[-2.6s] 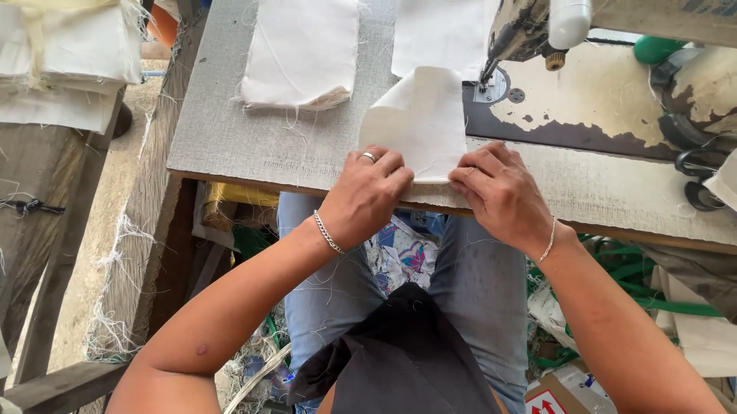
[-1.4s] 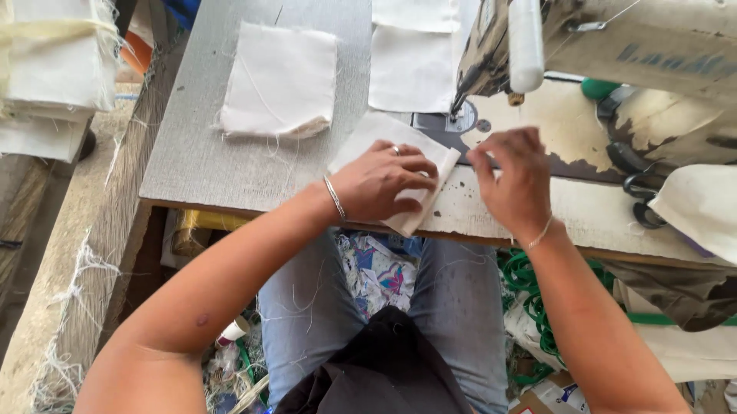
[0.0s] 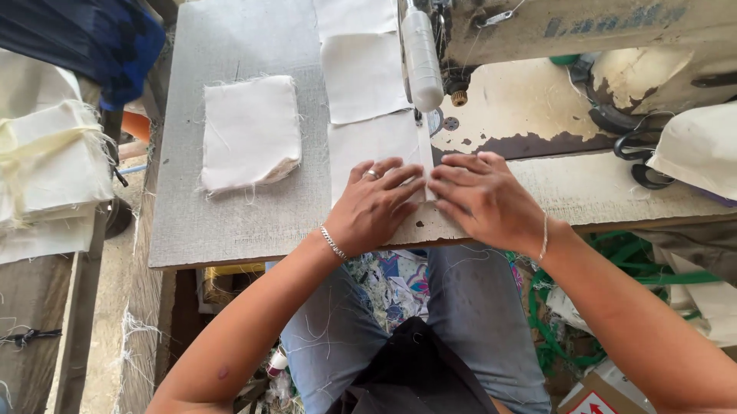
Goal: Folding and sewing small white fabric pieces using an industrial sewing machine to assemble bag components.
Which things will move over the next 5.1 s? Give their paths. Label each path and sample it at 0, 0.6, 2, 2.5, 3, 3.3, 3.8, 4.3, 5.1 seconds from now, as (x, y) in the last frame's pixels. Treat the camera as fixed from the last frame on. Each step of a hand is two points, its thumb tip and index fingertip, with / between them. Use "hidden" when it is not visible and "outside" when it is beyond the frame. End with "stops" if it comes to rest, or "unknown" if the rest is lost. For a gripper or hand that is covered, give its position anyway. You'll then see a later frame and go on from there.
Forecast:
small white fabric piece: (378, 158) (382, 155) (370, 86) (359, 86) stops
small white fabric piece: (250, 132) (250, 132) (254, 121) (257, 143) (322, 145) (371, 147) (346, 186) (341, 187) (343, 193)
left hand: (418, 206)/(428, 181) (416, 225)/(427, 201) (282, 169)/(268, 170) (232, 143)/(238, 143) unknown
right hand: (433, 202)/(426, 185) (434, 226)/(430, 197) (425, 158)/(430, 144) unknown

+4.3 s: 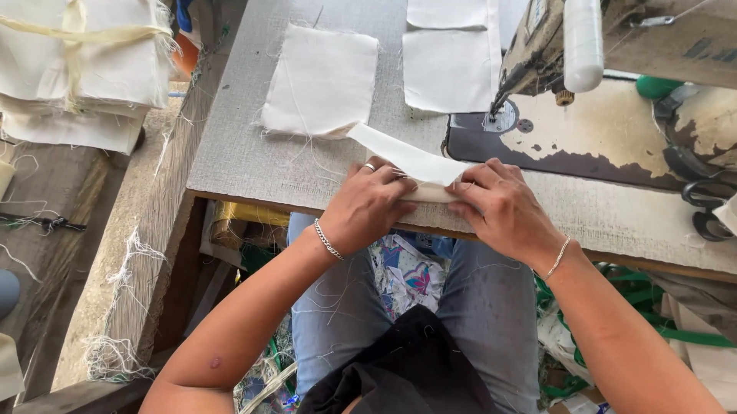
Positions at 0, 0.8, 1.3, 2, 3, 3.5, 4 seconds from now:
small white fabric piece: (409, 167) (410, 172) (413, 171) (398, 164) (450, 153) (453, 144) (465, 143)
left hand: (415, 210)/(415, 193) (410, 208)/(410, 203) (390, 190)/(391, 191) (418, 210)/(435, 195) (488, 180)/(497, 148) (482, 186)/(495, 166) (465, 218)/(491, 196)
right hand: (450, 207)/(453, 197) (449, 211)/(450, 204) (460, 200)/(463, 200) (467, 161)/(498, 161) (494, 150)/(495, 129) (494, 176)/(493, 163) (489, 230)/(492, 196)

